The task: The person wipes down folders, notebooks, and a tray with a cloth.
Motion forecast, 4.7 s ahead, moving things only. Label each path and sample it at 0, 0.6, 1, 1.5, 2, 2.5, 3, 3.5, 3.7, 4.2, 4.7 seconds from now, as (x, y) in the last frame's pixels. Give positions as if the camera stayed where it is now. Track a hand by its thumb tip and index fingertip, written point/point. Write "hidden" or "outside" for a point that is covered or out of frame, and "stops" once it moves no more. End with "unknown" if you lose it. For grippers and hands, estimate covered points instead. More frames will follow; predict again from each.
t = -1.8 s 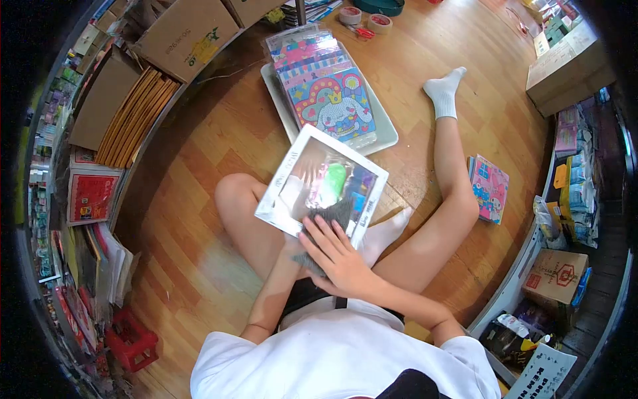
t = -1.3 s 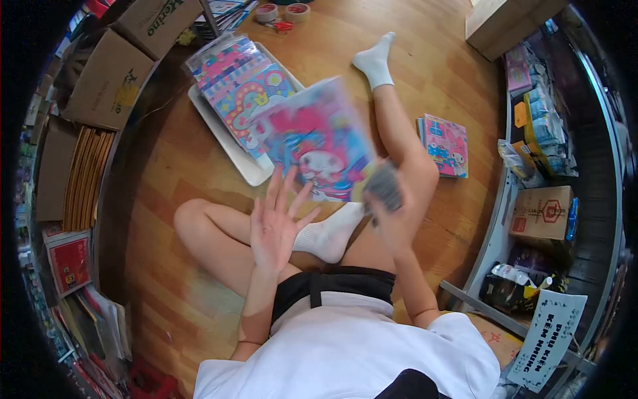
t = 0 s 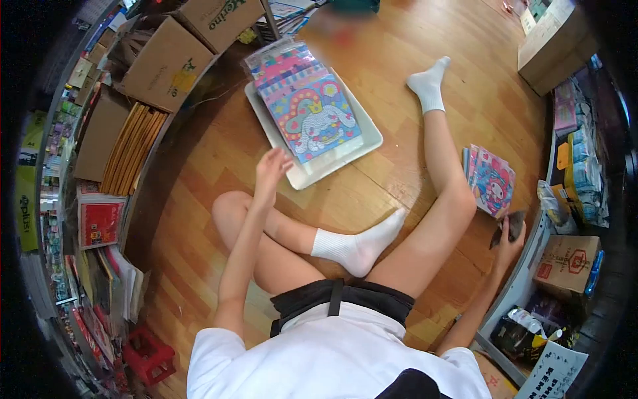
gray cleaning cloth: (510, 227) (444, 230) (412, 229) (388, 218) (382, 194) (337, 199) (336, 198) (326, 184) (348, 179) (338, 207) (334, 209)
blue crowned Cinnamoroll picture kit: (315, 120) (312, 121) (316, 126) (318, 132) (318, 177) (319, 186) (334, 202) (329, 218) (334, 219) (294, 204) (345, 190)
left hand: (281, 151)/(281, 147) (298, 138)/(274, 122) (299, 135)/(277, 123) (304, 133)/(303, 122) (264, 179)/(302, 163) (268, 198)/(311, 179) (273, 205)/(315, 190) (274, 214)/(310, 200) (290, 217)/(323, 207) (246, 214)/(285, 195) (360, 273)/(363, 217)
right hand: (507, 219)/(515, 216) (451, 224)/(453, 212) (416, 221)/(420, 207) (414, 209)/(397, 197) (378, 194)/(395, 163) (325, 221)/(334, 179) (332, 224)/(337, 174) (322, 208)/(319, 159) (333, 187)/(353, 146) (335, 221)/(345, 181) (373, 230)/(385, 207)

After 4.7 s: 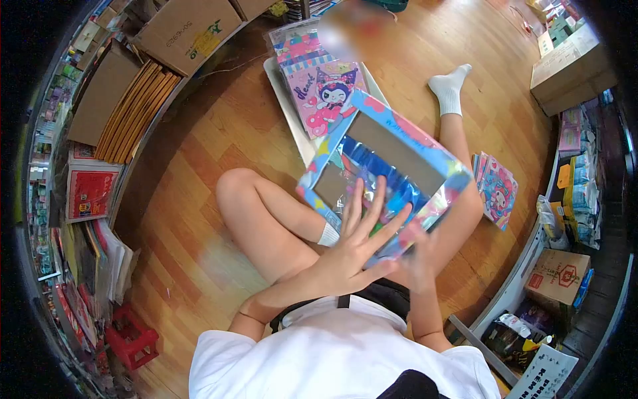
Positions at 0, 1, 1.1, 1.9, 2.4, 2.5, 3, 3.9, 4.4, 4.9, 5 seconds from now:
gray cleaning cloth: (368, 199) (359, 202) (383, 186) (314, 213) (323, 192) (321, 191) (354, 219) (376, 220) (510, 237) (502, 233) (497, 234)
blue crowned Cinnamoroll picture kit: (384, 180) (342, 184) (330, 189) (349, 204) (358, 215) (349, 213) (351, 209) (367, 201) (523, 198) (506, 193) (504, 193)
left hand: (400, 266)/(405, 210) (282, 205)/(322, 188) (283, 212)/(315, 189) (289, 222)/(319, 190) (301, 218)/(327, 197) (291, 214)/(320, 196) (299, 209)/(338, 200) (309, 203)/(348, 187) (355, 212)/(371, 207) (338, 187)/(352, 182) (329, 176)/(342, 170)
right hand: (404, 223)/(413, 202) (341, 238)/(341, 194) (371, 202)/(391, 160) (313, 247)/(307, 196) (315, 233)/(308, 181) (320, 232)/(310, 181) (342, 254)/(339, 214) (372, 253)/(383, 214) (526, 230)/(522, 221) (504, 220)/(504, 227) (506, 222)/(503, 226)

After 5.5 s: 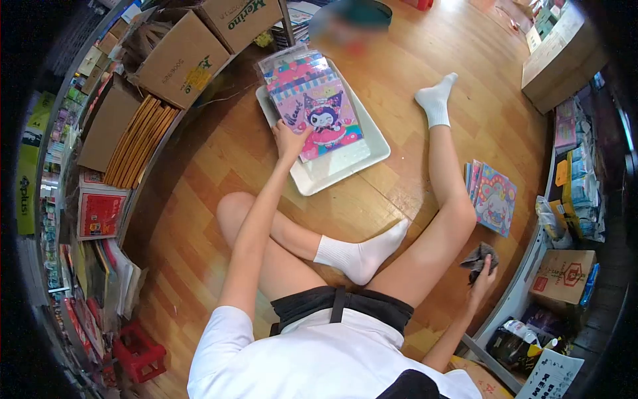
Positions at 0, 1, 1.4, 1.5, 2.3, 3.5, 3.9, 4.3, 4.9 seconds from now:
gray cleaning cloth: (480, 260) (416, 209) (413, 155) (369, 171) (377, 177) (371, 220) (342, 230) (402, 249) (411, 214)
pink Kuromi Heart picture kit: (319, 121) (365, 147) (371, 190) (364, 191) (345, 222) (335, 201) (324, 188) (342, 200) (341, 200)
left hand: (309, 128)/(284, 119) (349, 166)/(351, 141) (319, 191)/(332, 167) (322, 202)/(333, 175) (297, 209)/(331, 198) (282, 197)/(311, 184) (280, 206)/(308, 184) (249, 197)/(249, 166) (291, 230)/(321, 207)
right hand: (490, 256)/(488, 252) (440, 216)/(430, 203) (399, 179)/(427, 139) (345, 196)/(365, 150) (366, 200)/(364, 172) (366, 222)/(382, 187) (328, 260)/(335, 211) (394, 238)/(394, 208) (398, 214)/(413, 188)

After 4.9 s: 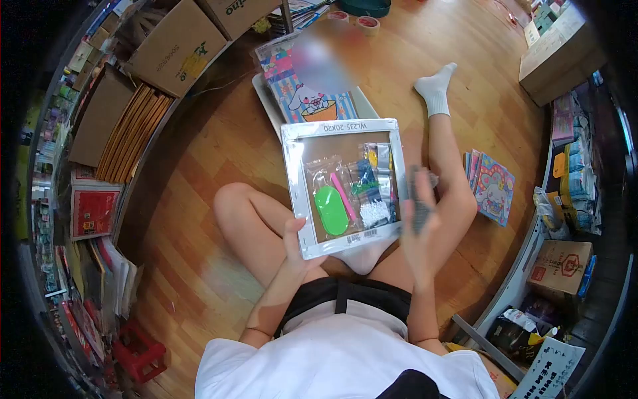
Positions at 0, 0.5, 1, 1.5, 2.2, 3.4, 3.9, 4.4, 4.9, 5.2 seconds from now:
gray cleaning cloth: (419, 201) (378, 184) (355, 166) (343, 154) (307, 191) (499, 214) (505, 235) (487, 219) (430, 208) (430, 187)
pink Kuromi Heart picture kit: (346, 188) (335, 182) (354, 194) (363, 201) (305, 177) (502, 191) stops
blue striped Cinnamoroll picture kit: (314, 102) (314, 102) (314, 102) (314, 102) (314, 102) (314, 102) (314, 102) (314, 102) (359, 151) (353, 146)
left hand: (296, 220)/(325, 195) (277, 208)/(314, 188) (307, 217)/(336, 197) (312, 227)/(340, 209) (255, 222)/(280, 198) (358, 219)/(366, 208) (312, 176)/(315, 165) (305, 115)/(279, 107) (332, 154)/(338, 137) (328, 161)/(322, 142)
right hand: (405, 202)/(420, 176) (357, 217)/(368, 177) (349, 205)/(349, 169) (334, 204)/(325, 164) (299, 248)/(284, 206) (505, 209)/(497, 202) (511, 231)/(508, 231) (482, 216)/(484, 210) (427, 212)/(438, 192) (418, 189)/(440, 171)

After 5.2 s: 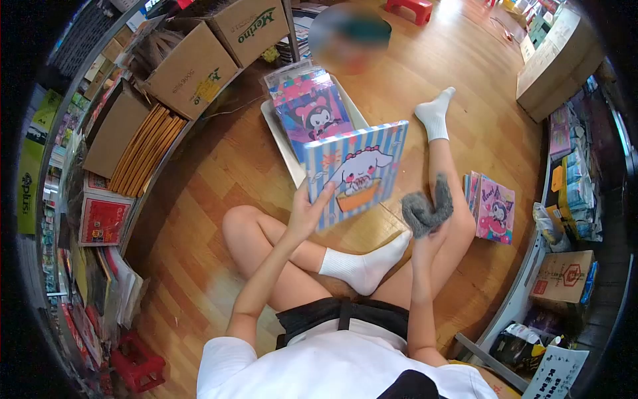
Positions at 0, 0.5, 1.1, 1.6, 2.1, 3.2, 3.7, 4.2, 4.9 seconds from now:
gray cleaning cloth: (428, 209) (331, 224) (323, 217) (314, 230) (318, 238) (435, 222) (369, 217) (375, 203) (349, 188)
blue striped Cinnamoroll picture kit: (356, 173) (359, 213) (370, 223) (348, 209) (342, 202) (365, 210) (331, 206) (328, 214) (338, 230)
left hand: (333, 187)/(327, 169) (317, 230)/(339, 213) (312, 236)/(330, 218) (293, 220)/(328, 205) (284, 211)/(318, 203) (272, 212)/(278, 178) (279, 220)/(316, 201) (277, 223)/(310, 204) (290, 234)/(328, 222)
right hand: (417, 211)/(437, 194) (327, 259)/(334, 207) (321, 245)/(318, 211) (319, 256)/(316, 224) (323, 271)/(315, 239) (429, 232)/(432, 216) (360, 235)/(365, 203) (377, 215)/(371, 185) (350, 209)/(343, 179)

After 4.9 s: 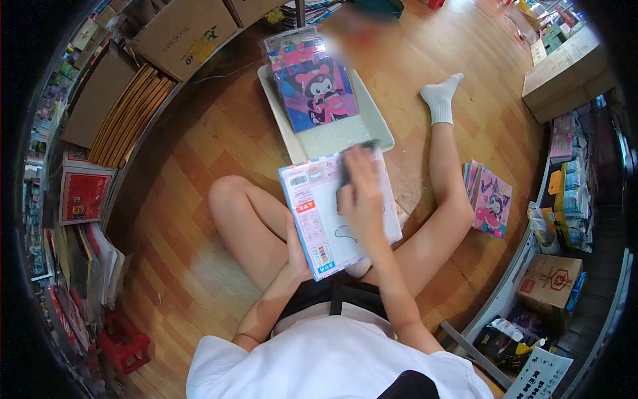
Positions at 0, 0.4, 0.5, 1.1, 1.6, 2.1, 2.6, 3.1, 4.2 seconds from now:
gray cleaning cloth: (355, 165) (349, 162) (362, 178) (355, 171) (391, 227) (419, 276) (422, 247) (387, 255) (496, 250)
blue striped Cinnamoroll picture kit: (339, 210) (322, 214) (319, 209) (309, 192) (386, 221) (393, 213) (362, 179) (357, 178) (500, 204)
left hand: (285, 212)/(327, 200) (269, 211)/(309, 197) (265, 208)/(301, 195) (256, 204)/(283, 183) (367, 276)/(392, 230) (361, 273)/(377, 214) (332, 214)/(328, 201) (335, 223)/(329, 209) (317, 213)/(319, 200)
right hand: (353, 188)/(349, 154) (350, 191)/(346, 158) (363, 198)/(365, 166) (352, 197)/(353, 166) (418, 243)/(386, 221) (418, 260)/(404, 229) (464, 213)/(427, 195) (392, 225)/(390, 210) (516, 230)/(507, 223)

